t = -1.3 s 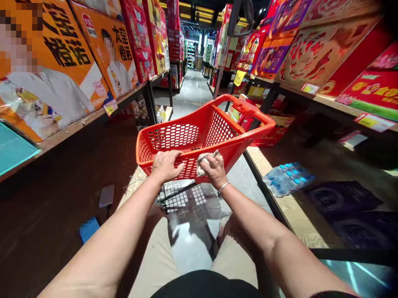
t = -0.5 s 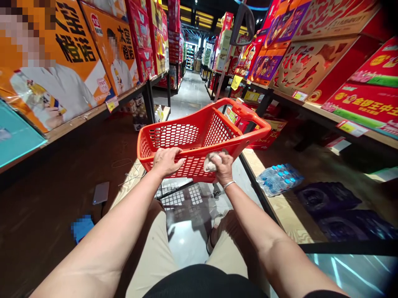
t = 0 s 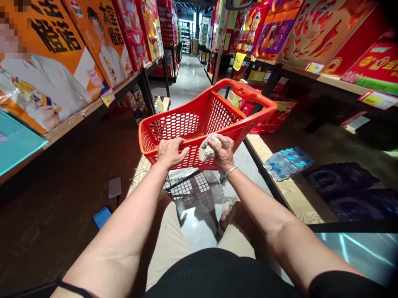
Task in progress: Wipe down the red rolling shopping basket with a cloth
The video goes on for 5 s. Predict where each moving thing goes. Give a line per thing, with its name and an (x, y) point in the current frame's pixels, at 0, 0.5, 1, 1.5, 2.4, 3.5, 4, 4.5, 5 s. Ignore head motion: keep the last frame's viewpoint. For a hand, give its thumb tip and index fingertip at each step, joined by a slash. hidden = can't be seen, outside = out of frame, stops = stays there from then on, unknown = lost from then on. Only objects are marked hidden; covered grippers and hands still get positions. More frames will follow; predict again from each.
white cleaning cloth: (208, 148) (220, 148) (218, 158) (200, 140) (222, 135) (220, 160) (217, 156) (235, 130) (265, 115)
left hand: (188, 149)/(184, 144) (187, 148)/(183, 144) (186, 141)/(182, 145) (187, 144)/(182, 145) (211, 146)/(207, 132) (207, 148)/(209, 136) (205, 146)/(210, 136) (199, 143)/(202, 134) (200, 139)/(200, 134)
right hand: (211, 150)/(207, 144) (222, 145)/(218, 142) (220, 156)/(215, 155) (201, 137)/(199, 136) (225, 129)/(219, 126) (228, 166)/(223, 157) (220, 153)/(216, 151) (240, 129)/(234, 124) (269, 120)/(261, 112)

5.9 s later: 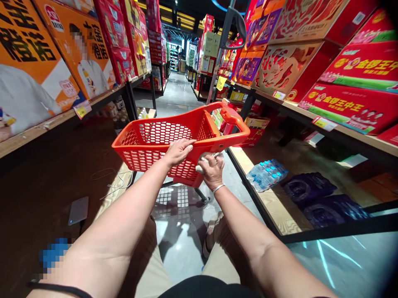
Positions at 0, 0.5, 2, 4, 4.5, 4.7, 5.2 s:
red rolling shopping basket: (180, 141) (180, 142) (178, 148) (164, 150) (162, 149) (164, 150) (168, 151)
white cleaning cloth: (205, 162) (214, 151) (230, 147) hidden (198, 141) (204, 141) (220, 142)
left hand: (191, 147)/(196, 142) (187, 148)/(194, 142) (187, 153)/(184, 149) (195, 163)/(199, 154) (195, 164)/(198, 155) stops
right hand: (203, 167)/(198, 164) (208, 157)/(206, 148) (217, 160)/(217, 149) unknown

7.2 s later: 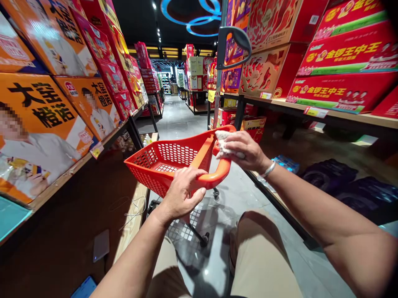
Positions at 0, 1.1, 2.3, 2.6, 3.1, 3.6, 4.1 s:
red rolling shopping basket: (180, 165) (190, 169) (187, 168) (184, 167) (180, 168) stops
white cleaning cloth: (224, 144) (228, 152) (240, 139) (219, 147) (222, 152) (224, 149) (203, 150)
left hand: (204, 189)/(208, 176) (182, 175)/(181, 181) (166, 174)/(170, 171) (189, 167)/(190, 153) (181, 167)/(181, 156) stops
right hand: (227, 156)/(224, 149) (227, 166)/(228, 156) (240, 140)/(238, 139) (217, 154)/(213, 150) (222, 159)/(217, 156) (224, 152)/(222, 152) (195, 152)/(193, 150)

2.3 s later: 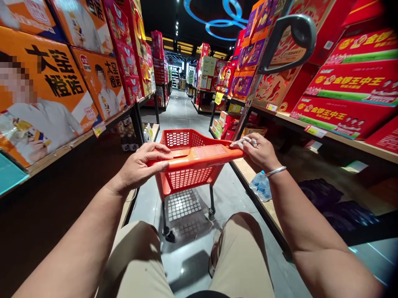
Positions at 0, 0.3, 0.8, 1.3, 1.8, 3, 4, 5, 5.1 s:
red rolling shopping basket: (188, 161) (186, 159) (182, 160) (181, 160) (180, 161) (187, 162) (180, 163) (170, 165) (168, 166)
white cleaning cloth: (243, 143) (223, 146) (226, 151) (227, 149) (206, 147) (228, 160) (224, 132) (210, 98) (210, 20)
left hand: (169, 163)/(171, 160) (192, 159)/(194, 147) (184, 159)/(184, 148) (184, 160)/(184, 149) (183, 160)/(183, 149) (175, 167)/(187, 148) (190, 184)/(195, 166) (203, 168)/(194, 169) (202, 167)/(196, 167)
right hand: (243, 144)/(241, 142) (220, 152)/(216, 148) (225, 158)/(220, 154) (226, 152)/(224, 152) (198, 148)/(197, 145) (227, 172)/(226, 163) (217, 134)/(235, 122) (208, 106)/(198, 100) (207, 75)/(193, 64)

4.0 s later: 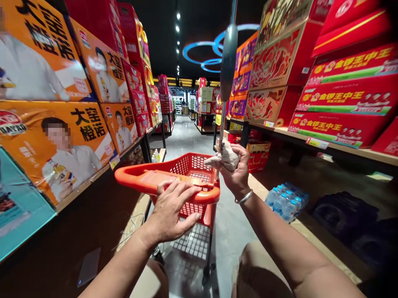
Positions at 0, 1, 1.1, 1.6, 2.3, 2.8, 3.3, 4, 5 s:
red rolling shopping basket: (187, 189) (177, 192) (176, 193) (176, 193) (180, 187) (187, 182) (194, 183) (187, 189) (180, 190)
white cleaning cloth: (224, 156) (206, 135) (198, 94) (187, 11) (207, 75) (196, 179) (199, 178) (187, 183) (194, 183)
left hand: (197, 211)/(201, 191) (209, 193)/(200, 193) (207, 191)/(202, 192) (204, 192)/(202, 190) (200, 191)/(196, 187) (186, 188)/(184, 188) (187, 186)/(182, 177) (178, 194)/(174, 182) (167, 191)/(158, 176)
right hand: (218, 159)/(232, 147) (205, 141)/(196, 138) (200, 124)/(189, 121) (175, 11)/(188, 23) (201, 89)/(200, 72) (197, 189)/(194, 181) (195, 192)/(197, 178) (186, 188)/(181, 177) (195, 190)/(189, 184)

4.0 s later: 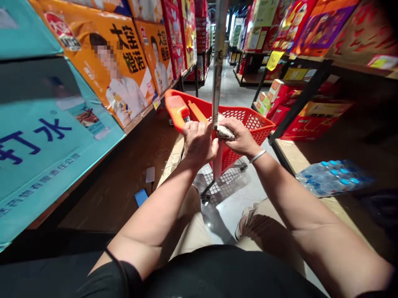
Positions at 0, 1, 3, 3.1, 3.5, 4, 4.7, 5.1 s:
red rolling shopping basket: (224, 137) (216, 138) (228, 147) (226, 146) (225, 150) (224, 156) stops
white cleaning cloth: (225, 131) (229, 134) hidden (224, 130) (217, 132) (207, 124) (192, 144) (194, 132)
left hand: (214, 139)/(212, 127) (202, 135)/(195, 120) (200, 119)/(194, 96) (200, 120)/(193, 101) (195, 127)/(189, 112) (190, 132)/(186, 116) (191, 131)/(191, 117) (190, 132)/(190, 116)
right hand: (223, 136)/(219, 123) (229, 141)/(224, 134) unknown

